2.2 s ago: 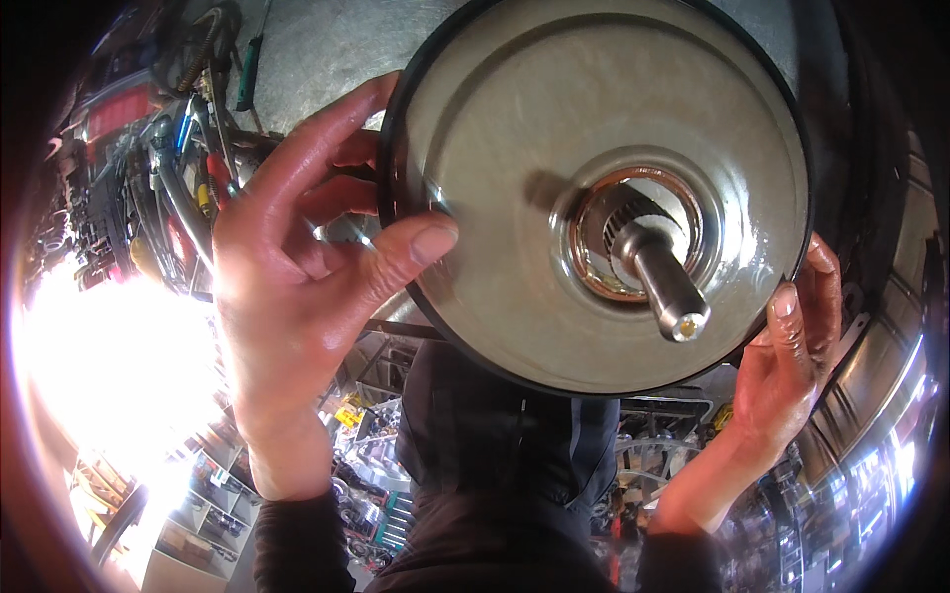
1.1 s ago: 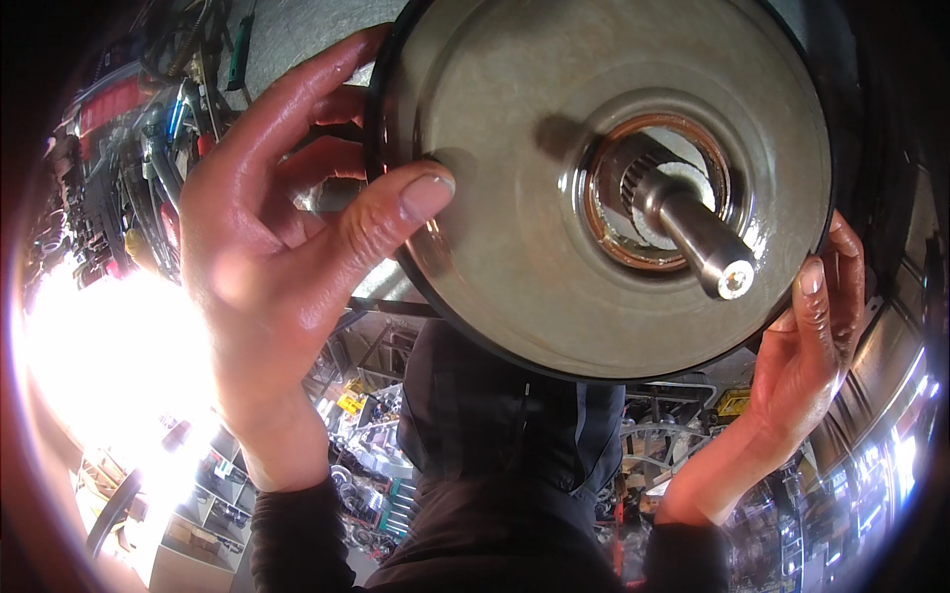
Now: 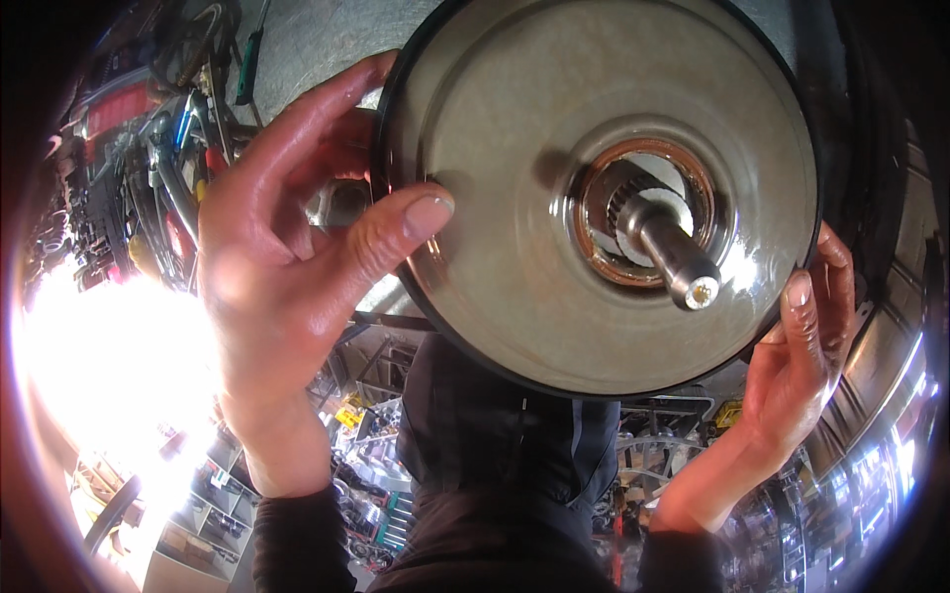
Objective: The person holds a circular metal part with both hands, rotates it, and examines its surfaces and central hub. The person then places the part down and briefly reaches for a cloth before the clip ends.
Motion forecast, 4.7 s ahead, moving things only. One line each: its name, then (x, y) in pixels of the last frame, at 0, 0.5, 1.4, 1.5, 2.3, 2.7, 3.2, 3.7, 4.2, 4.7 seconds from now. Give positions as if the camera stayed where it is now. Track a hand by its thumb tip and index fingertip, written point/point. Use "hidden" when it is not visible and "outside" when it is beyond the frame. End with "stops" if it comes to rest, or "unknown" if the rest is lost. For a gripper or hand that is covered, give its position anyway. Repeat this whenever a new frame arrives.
round metal clutch piston with black rim: (598, 181) (722, 319) hidden hidden hidden hidden hidden hidden hidden hidden
left hand: (438, 208)/(377, 69) (156, 155)/(236, 82) (118, 441)/(202, 379) (116, 458)/(191, 412) (188, 553)/(333, 577) (228, 555)/(428, 519) (225, 540)/(410, 541) (207, 532)/(435, 514) (249, 549)/(492, 536) (206, 475)/(434, 444)

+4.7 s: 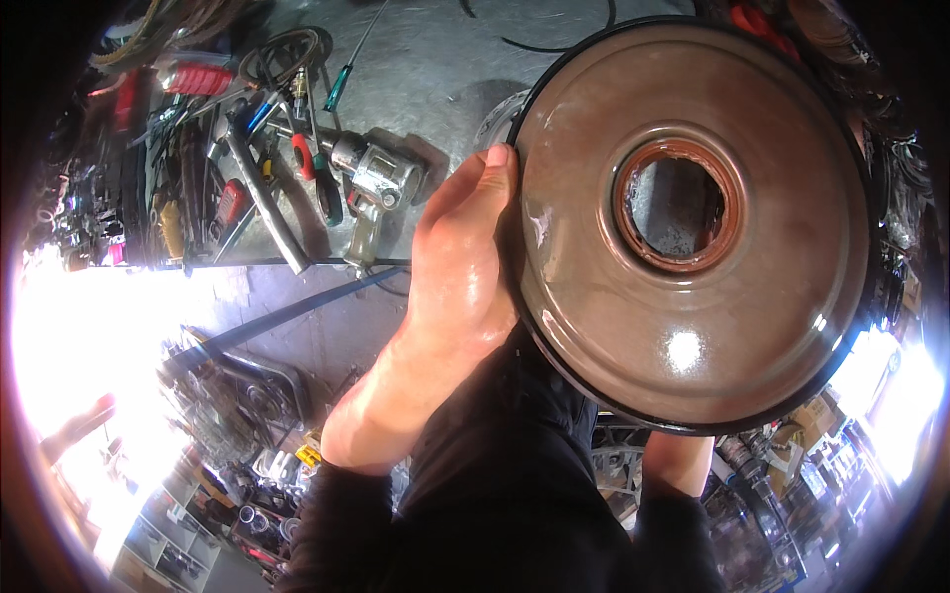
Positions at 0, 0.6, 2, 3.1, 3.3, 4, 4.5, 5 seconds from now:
round metal clutch piston with black rim: (690, 222) (575, 186) (554, 170) stops
left hand: (490, 151)/(534, 147) (417, 136)/(437, 143) (511, 135)/(474, 109) (502, 142)/(477, 109) stops

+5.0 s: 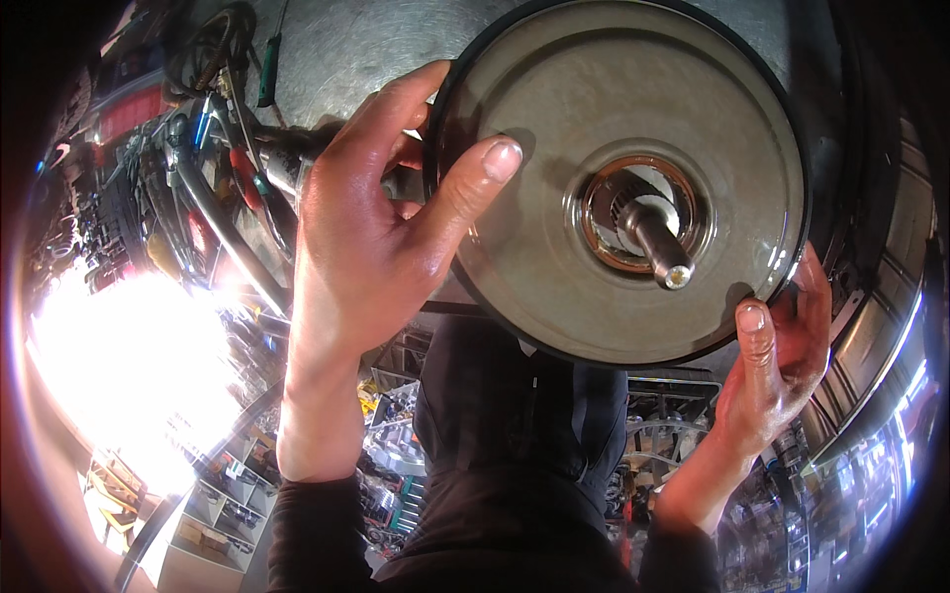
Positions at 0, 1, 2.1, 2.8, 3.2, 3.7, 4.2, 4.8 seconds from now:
left hand: (504, 153)/(458, 75) (505, 152)/(466, 68) (510, 160)/(459, 69) (514, 155)/(469, 68) (520, 139)/(462, 49) (504, 155)/(456, 79) (492, 155)/(452, 75) (491, 154)/(450, 75)
right hand: (745, 303)/(798, 241) (750, 301)/(798, 239) (756, 300)/(797, 234) (762, 299)/(797, 236) (761, 299)/(801, 233) (767, 287)/(793, 232) (774, 282)/(798, 231) (765, 270)/(808, 230)

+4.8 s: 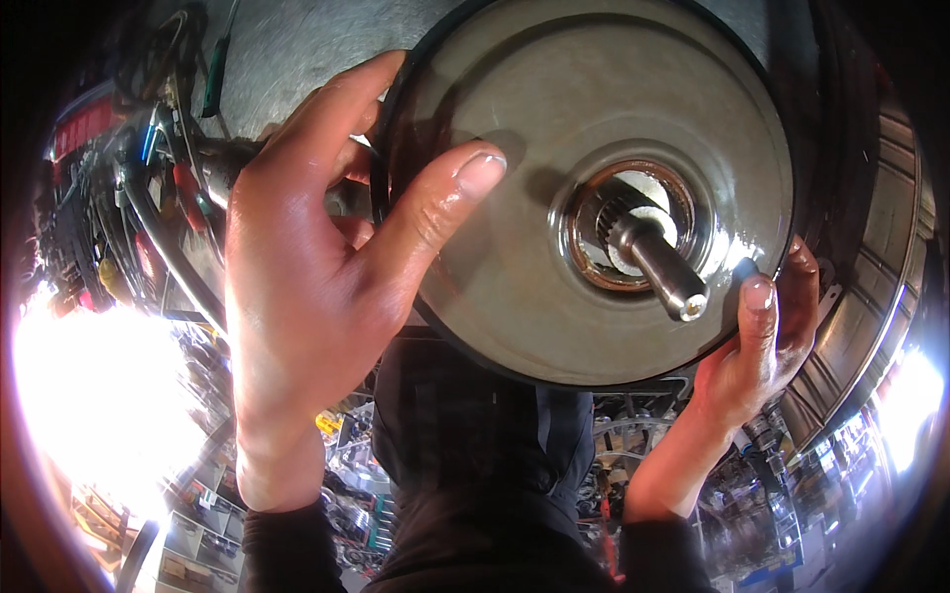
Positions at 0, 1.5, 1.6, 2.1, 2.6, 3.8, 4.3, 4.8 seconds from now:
round metal clutch piston with black rim: (585, 181) (589, 178) (590, 178) (590, 173) (585, 176) (585, 186) (594, 166) (597, 165)
left hand: (455, 162)/(408, 71) (468, 175)/(398, 66) (467, 179)/(394, 68) (475, 181)/(393, 68) (471, 174)/(390, 69) (471, 173)/(403, 73) (480, 188)/(377, 74) (487, 192)/(376, 79)
right hand: (752, 278)/(789, 232) (752, 302)/(768, 234) (751, 303)/(767, 235) (748, 301)/(770, 234) (754, 295)/(773, 230) (745, 285)/(780, 232) (740, 303)/(772, 239) (737, 304)/(768, 243)

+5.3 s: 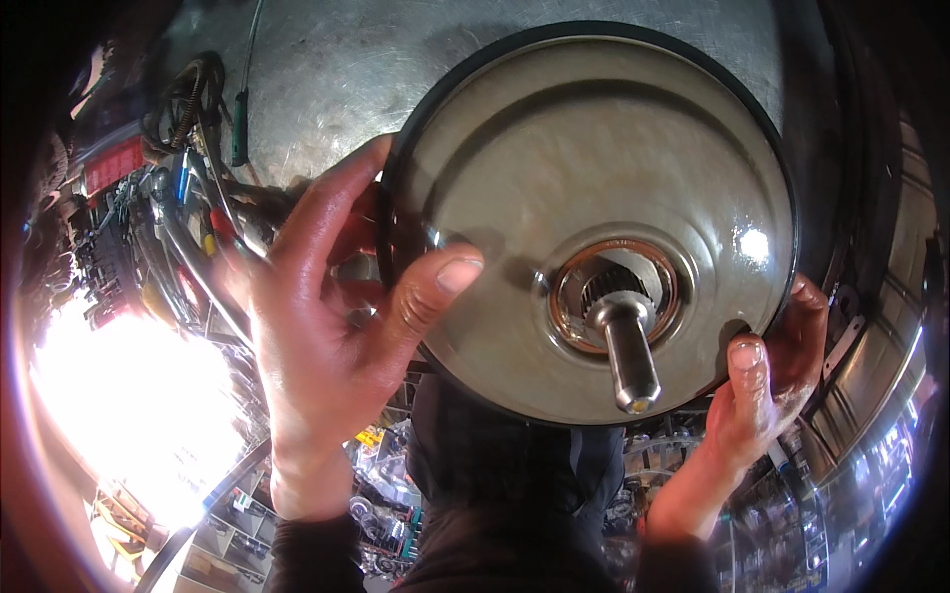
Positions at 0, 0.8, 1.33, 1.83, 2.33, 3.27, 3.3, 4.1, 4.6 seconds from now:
round metal clutch piston with black rim: (588, 224) (583, 235) (594, 239) (600, 242) (587, 245) (589, 255) (589, 254) outside hidden
left hand: (475, 262)/(378, 142) (464, 262)/(384, 156) (465, 261)/(391, 153) (468, 250)/(386, 146) (464, 257)/(395, 144) (456, 243)/(384, 144) (456, 244)/(384, 145) unknown
right hand: (742, 344)/(786, 274) (746, 319)/(781, 252) (735, 312)/(777, 251) (725, 316)/(777, 260) (738, 324)/(783, 262) (749, 315)/(773, 257) (748, 314)/(773, 256) unknown

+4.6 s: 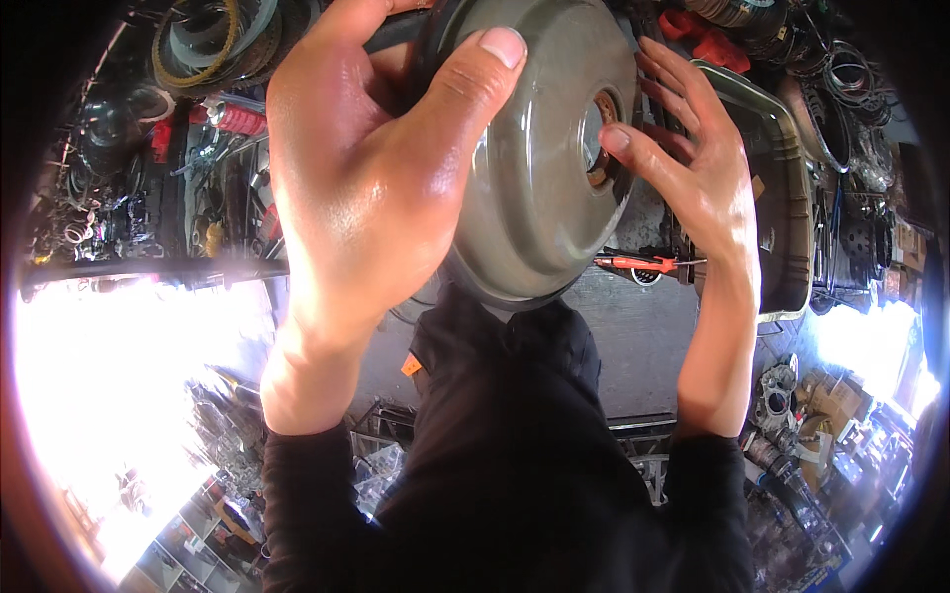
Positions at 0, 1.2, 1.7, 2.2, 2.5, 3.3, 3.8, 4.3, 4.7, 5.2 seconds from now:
round metal clutch piston with black rim: (534, 145) (505, 189) (496, 182) (503, 156) (507, 151) (495, 167) (506, 145) (465, 158) (545, 168) (531, 172)
left hand: (534, 20)/outside (495, 65)/outside (482, 94)/(429, 4) (458, 120)/(416, 33) (445, 134)/(408, 53) (420, 140)/(385, 71) (460, 212)/(397, 118) (384, 162)/(336, 108) (461, 147)/(440, 117) (489, 159)/(455, 137)
right hand: (610, 135)/(651, 50) (645, 197)/(588, 148) (602, 281)/(569, 210) (557, 295)/(542, 193) (568, 288)/(554, 182) (609, 232)/(551, 179) (624, 170)/(592, 189) (725, 187)/(692, 139) (633, 189)/(634, 174) (588, 184)/(616, 174)

